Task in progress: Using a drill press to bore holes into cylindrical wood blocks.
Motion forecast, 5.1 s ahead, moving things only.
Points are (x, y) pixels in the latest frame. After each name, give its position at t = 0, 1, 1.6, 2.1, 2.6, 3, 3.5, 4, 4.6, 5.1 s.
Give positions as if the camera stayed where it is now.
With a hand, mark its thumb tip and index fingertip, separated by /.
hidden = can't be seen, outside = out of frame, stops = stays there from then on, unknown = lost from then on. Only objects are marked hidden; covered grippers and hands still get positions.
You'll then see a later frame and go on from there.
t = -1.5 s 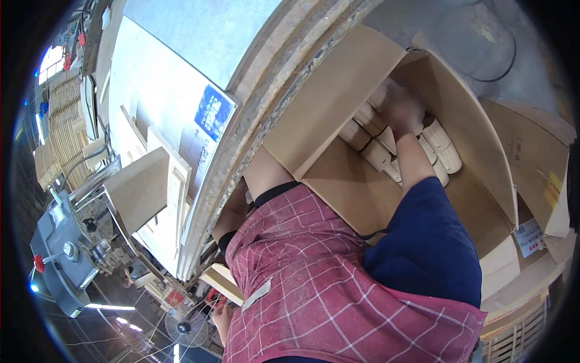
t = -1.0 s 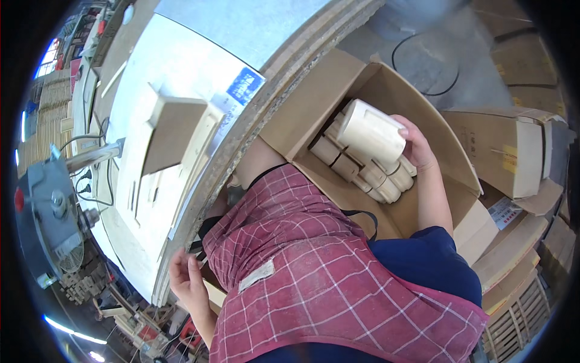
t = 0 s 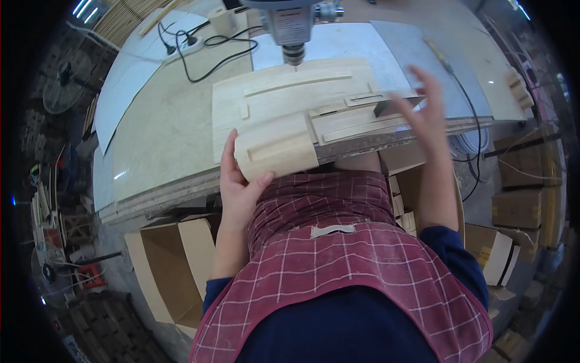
cylindrical wood block: (275, 150) (271, 123) (283, 123) (293, 114) (291, 91) (286, 94) (288, 93) (287, 92) (287, 92) (308, 88)
slotted wooden drilling jig: (358, 115) (337, 113) (333, 113) (325, 111) (320, 89) (317, 89) (319, 89) (318, 89) (318, 89) (338, 86)
drill press feed lever with red knob: hidden hidden hidden hidden hidden hidden outside (342, 28) (349, 38) outside
left hand: (275, 172)/(237, 130) (264, 135)/(240, 109) (277, 133)/(250, 105) (290, 127)/(253, 97) (290, 103)/(258, 80) (288, 107)/(255, 85) (290, 106)/(257, 83) (289, 105)/(256, 84) (288, 106)/(254, 85) (310, 104)/(276, 78)
right hand: (391, 98)/(404, 73) (374, 106)/(372, 93) (370, 107)/(368, 93) (352, 104)/(350, 87) (345, 83)/(346, 68) (354, 42)/(355, 28) outside (353, 47)/(351, 38) (353, 47)/(352, 40) outside

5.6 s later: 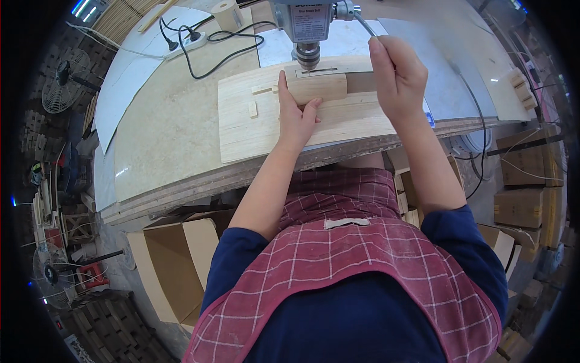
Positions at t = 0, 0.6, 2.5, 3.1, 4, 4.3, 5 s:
cylindrical wood block: (317, 86) hidden (304, 162) (307, 87) (296, 88) (290, 90) (297, 87)
slotted wooden drilling jig: (351, 85) hidden (346, 150) (342, 85) (331, 86) (325, 87) (331, 86)
drill press feed lever with red knob: (368, 29) (365, 42) hidden hidden hidden (357, 15) (364, 36)
right hand: (370, 46)/(374, 52) (361, 65)/(363, 65) (383, 148)/(382, 134) (362, 78)/(362, 68) outside (378, 17)/(379, 17) (367, 55)/(365, 55)

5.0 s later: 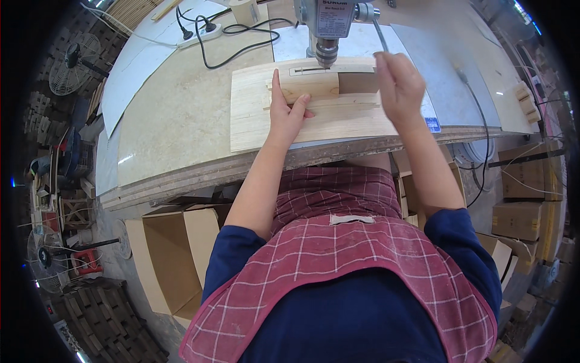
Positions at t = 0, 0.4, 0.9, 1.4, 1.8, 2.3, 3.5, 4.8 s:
cylindrical wood block: (310, 83) (330, 81) (330, 83) (332, 82) (332, 82) (330, 83) (322, 104) (307, 84)
slotted wooden drilling jig: (343, 84) (362, 83) (362, 84) (362, 84) (365, 84) (364, 84) (357, 102) (342, 84)
drill press feed lever with red knob: (382, 38) (377, 4) (385, 30) (380, 42) hidden hidden hidden hidden
left hand: (307, 98)/(275, 72) (327, 97)/(295, 70) (327, 98)/(295, 71) (330, 97)/(298, 70) (329, 97)/(298, 70) (318, 106)/(292, 70) (290, 98)/(291, 90) (307, 95)/(273, 73)
right hand: (383, 56)/(381, 56) outside (389, 45)/(389, 51) (377, 64)/(377, 64) outside (380, 77)/(381, 64) (374, 104)/(377, 92) outside

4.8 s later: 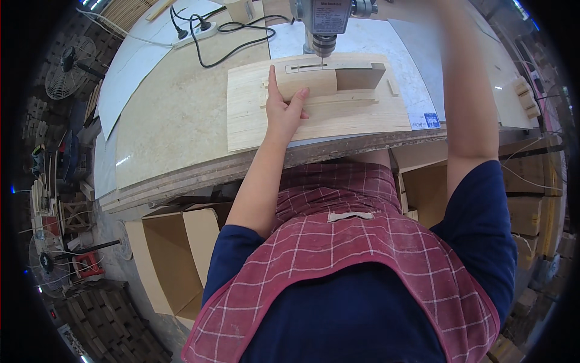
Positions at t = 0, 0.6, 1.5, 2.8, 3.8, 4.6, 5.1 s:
cylindrical wood block: (306, 81) (309, 79) (320, 77) (329, 78) (321, 92) (170, 243) (193, 276)
slotted wooden drilling jig: (342, 81) (344, 81) (355, 80) (362, 79) (357, 93) (376, 112) (389, 98)
drill press feed lever with red knob: hidden (385, 26) hidden (380, 37) hidden hidden hidden
left hand: (306, 91)/(272, 69) (309, 90)/(274, 67) (318, 89)/(283, 65) (329, 90)/(294, 65) (310, 112)/(282, 72) (172, 256)/(164, 251) (193, 279)/(191, 283)
right hand: outside (390, 44)/(387, 43) outside (373, 61)/(374, 61) (385, 91)/(385, 78) (415, 102)/(412, 90) (429, 93)/(426, 81)

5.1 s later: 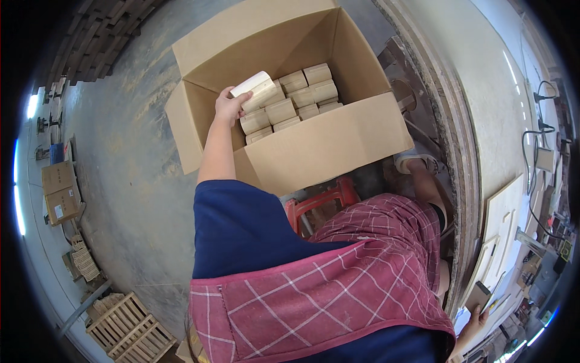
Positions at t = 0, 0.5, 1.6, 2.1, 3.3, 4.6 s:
cylindrical wood block: (255, 91) (305, 105) hidden hidden hidden hidden
cylindrical wood block: hidden hidden hidden hidden (379, 252) (450, 337)
left hand: (252, 94)/(238, 88) (304, 103)/(293, 96) (342, 56)/(343, 49) (470, 256)/(473, 253) (458, 295)/(462, 308) (450, 332)/(470, 326)
right hand: (478, 308)/(484, 303) (475, 314)/(480, 308) (470, 306)/(478, 302) (455, 325)/(465, 324) (378, 251)/(378, 254) (442, 342)/(453, 335)

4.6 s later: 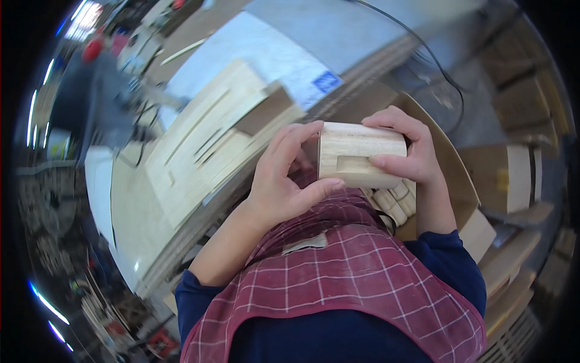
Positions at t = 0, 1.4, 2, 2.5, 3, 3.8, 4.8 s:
cylindrical wood block: (362, 155) (185, 183) (191, 148) (183, 147) (182, 149) (182, 147) (192, 135)
slotted wooden drilling jig: (246, 129) (218, 150) (209, 132) (195, 132) (182, 143) (185, 142) (195, 129)
drill press feed lever with red knob: (100, 59) hidden hidden hidden hidden (146, 94) (145, 97)
left hand: (336, 186)/(320, 128) (189, 197)/(162, 180) (197, 166)/(164, 155) (187, 160)/(161, 152) (186, 161)/(159, 154) (187, 160)/(160, 153) (198, 148)/(169, 142)
right hand: (378, 162)/(369, 126) (251, 121)/(247, 103) (231, 109)/(228, 91) (217, 109)/(215, 90) (73, 56)/(97, 41) (155, 118)/(151, 111) (82, 76)/(106, 63)

